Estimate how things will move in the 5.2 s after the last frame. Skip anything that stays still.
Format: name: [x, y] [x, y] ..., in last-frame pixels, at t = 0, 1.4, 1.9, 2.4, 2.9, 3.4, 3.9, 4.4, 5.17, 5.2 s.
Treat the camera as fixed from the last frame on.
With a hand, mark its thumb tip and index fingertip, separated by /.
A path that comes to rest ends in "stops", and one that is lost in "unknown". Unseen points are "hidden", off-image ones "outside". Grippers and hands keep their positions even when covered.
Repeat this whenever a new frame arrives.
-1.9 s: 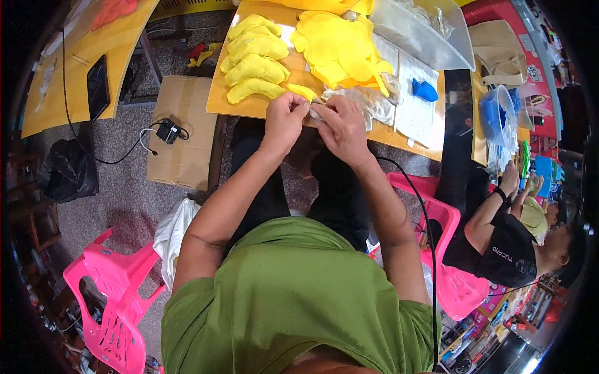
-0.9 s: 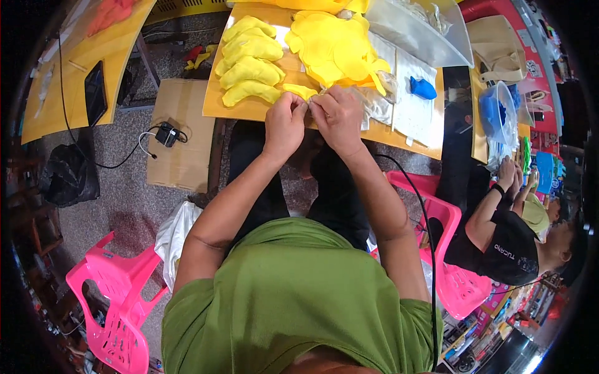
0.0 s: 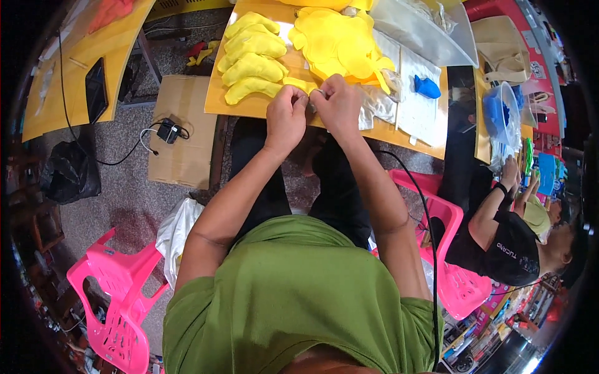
yellow fabric banana toy: [299, 84] [311, 104] [323, 135] [317, 154] [310, 164] [314, 167] [308, 169] [311, 173] stops
grey crinkly plastic stuffing packet: [313, 98] [308, 123] [309, 141] [308, 163] [311, 174] [315, 187] [312, 181] [314, 190] [309, 186] [310, 186]
left hand: [304, 97]/[300, 99] [309, 112]/[296, 107] [310, 135]/[311, 117] [305, 151]/[304, 134] [312, 170]/[306, 141] [316, 182]/[318, 148] [308, 173]/[306, 152] [313, 181]/[307, 152] [318, 184]/[306, 144] [317, 182]/[306, 144]
right hand: [315, 91]/[326, 94] [323, 133]/[331, 121] [323, 159]/[332, 154] [323, 177]/[329, 171] [332, 182]/[339, 178] [329, 183]/[333, 183] [332, 189]/[337, 188] [325, 189]/[329, 188] [325, 197]/[327, 197] [325, 196]/[328, 196]

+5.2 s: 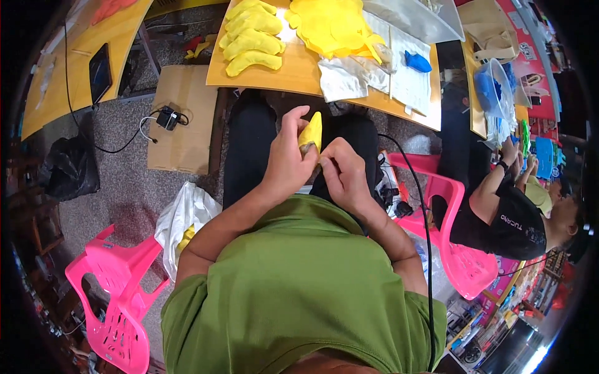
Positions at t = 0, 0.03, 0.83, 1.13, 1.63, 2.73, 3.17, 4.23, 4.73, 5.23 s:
yellow fabric banana toy: [312, 134] [313, 133] [319, 141] [315, 142] [313, 140] [323, 150] [317, 162] [319, 168] [319, 168] [315, 157]
grey crinkly plastic stuffing packet: [309, 150] [310, 149] [321, 148] hidden hidden hidden hidden hidden hidden hidden
left hand: [317, 149]/[304, 109] [316, 147]/[304, 109] [311, 140]/[305, 109] [309, 139]/[313, 117] [314, 146]/[315, 127] [315, 178]/[328, 151] [318, 165]/[315, 151] [313, 158]/[310, 158] [315, 163]/[309, 159] [312, 189]/[320, 139]
right hand: [325, 159]/[327, 158] [326, 158]/[328, 158] [331, 148]/[333, 151] [328, 151]/[332, 152] [320, 154]/[324, 141] [327, 164]/[328, 161] [325, 166]/[320, 162] [331, 167]/[326, 162] [322, 170]/[315, 168] [325, 166]/[329, 155]

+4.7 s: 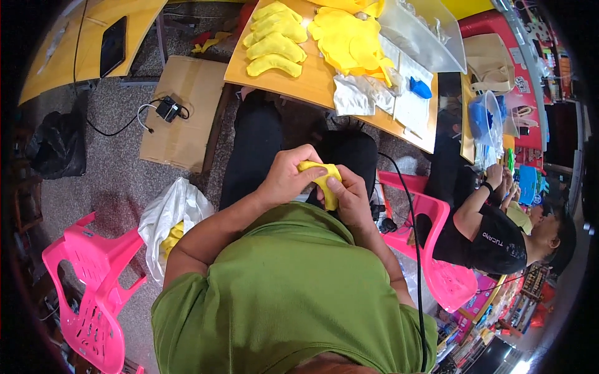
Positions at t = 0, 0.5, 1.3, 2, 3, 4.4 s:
yellow fabric banana toy: [326, 176] [322, 165] [322, 168] [318, 171] [324, 174] [305, 144]
left hand: [323, 171]/[317, 167] [316, 195]/[325, 149] [318, 174]/[315, 159] [310, 164]/[313, 168] [314, 181]/[318, 167] [300, 148]/[303, 135]
right hand: [330, 177]/[321, 176] [333, 175]/[338, 164] [326, 174]/[326, 167] [331, 181]/[329, 166] [329, 186]/[334, 174] [308, 146]/[311, 141]

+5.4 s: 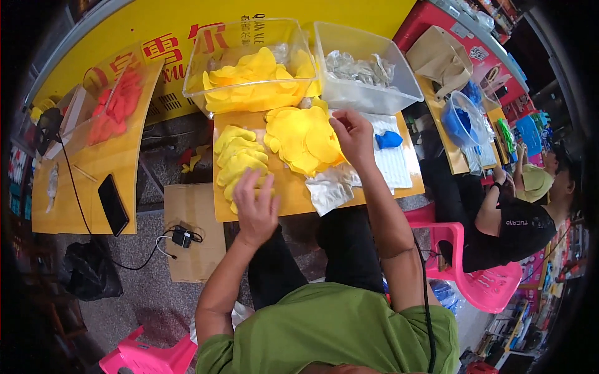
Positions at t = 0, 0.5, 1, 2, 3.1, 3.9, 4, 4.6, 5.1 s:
yellow fabric banana shell: hidden hidden hidden [329, 233] [325, 295] [329, 305] [328, 306] [321, 303] [317, 284]
left hand: [274, 194]/[266, 173] [301, 219]/[300, 212] [313, 228]/[312, 223] [320, 225]/[322, 218] [319, 294]/[313, 294] [324, 301]/[330, 299] [324, 302]/[327, 302] [317, 300]/[319, 295] [314, 285]/[313, 280]
right hand: [328, 124]/[331, 120] [331, 148]/[333, 145] [337, 150]/[337, 149] [350, 237]/[346, 236] [323, 292]/[324, 292] [332, 314]/[337, 314] [332, 311]/[338, 311] [326, 312]/[330, 312] [323, 286]/[327, 282]

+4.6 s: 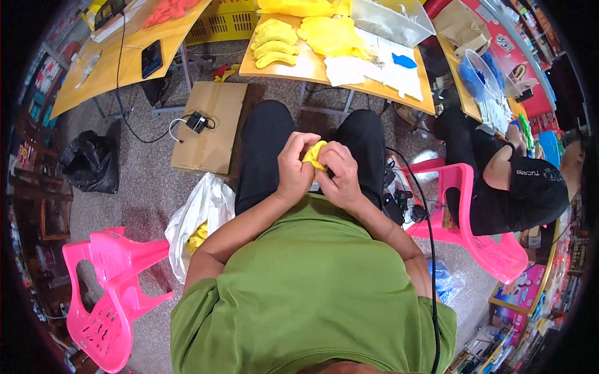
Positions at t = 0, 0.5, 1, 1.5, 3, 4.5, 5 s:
yellow fabric banana shell: [314, 155] [315, 148] [300, 158] [294, 156] [301, 128] [306, 131] [315, 132]
left hand: [311, 155]/[315, 144] [311, 151]/[312, 142] [297, 163]/[298, 158] [292, 160]/[294, 157] [286, 133]/[287, 141] [304, 132]/[311, 129] [305, 135]/[313, 124]
right hand: [317, 170]/[322, 164] [321, 150]/[326, 146] [306, 157]/[310, 154] [303, 158]/[307, 154] [321, 136]/[331, 129] [311, 140]/[316, 136] [311, 148]/[318, 142]

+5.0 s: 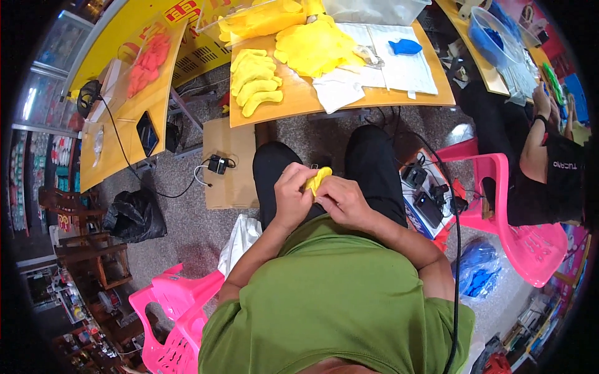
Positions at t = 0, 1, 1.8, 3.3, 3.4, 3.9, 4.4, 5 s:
yellow fabric banana shell: [318, 180] [319, 183] [318, 197] [321, 178] [324, 178] [330, 184] [323, 180] [317, 173]
left hand: [310, 182]/[314, 171] [317, 183]/[313, 170] [317, 189]/[322, 186] [306, 183]/[310, 173] [306, 184]/[310, 174] [326, 190]/[324, 178] [323, 183]/[321, 183] [320, 164]/[322, 165]
right hand: [317, 199]/[322, 192] [327, 182]/[328, 180] [327, 181]/[329, 179] [340, 175]/[340, 173] [343, 175]/[343, 173] [347, 186]/[342, 176] [336, 167]/[333, 162] [329, 155]/[327, 151]

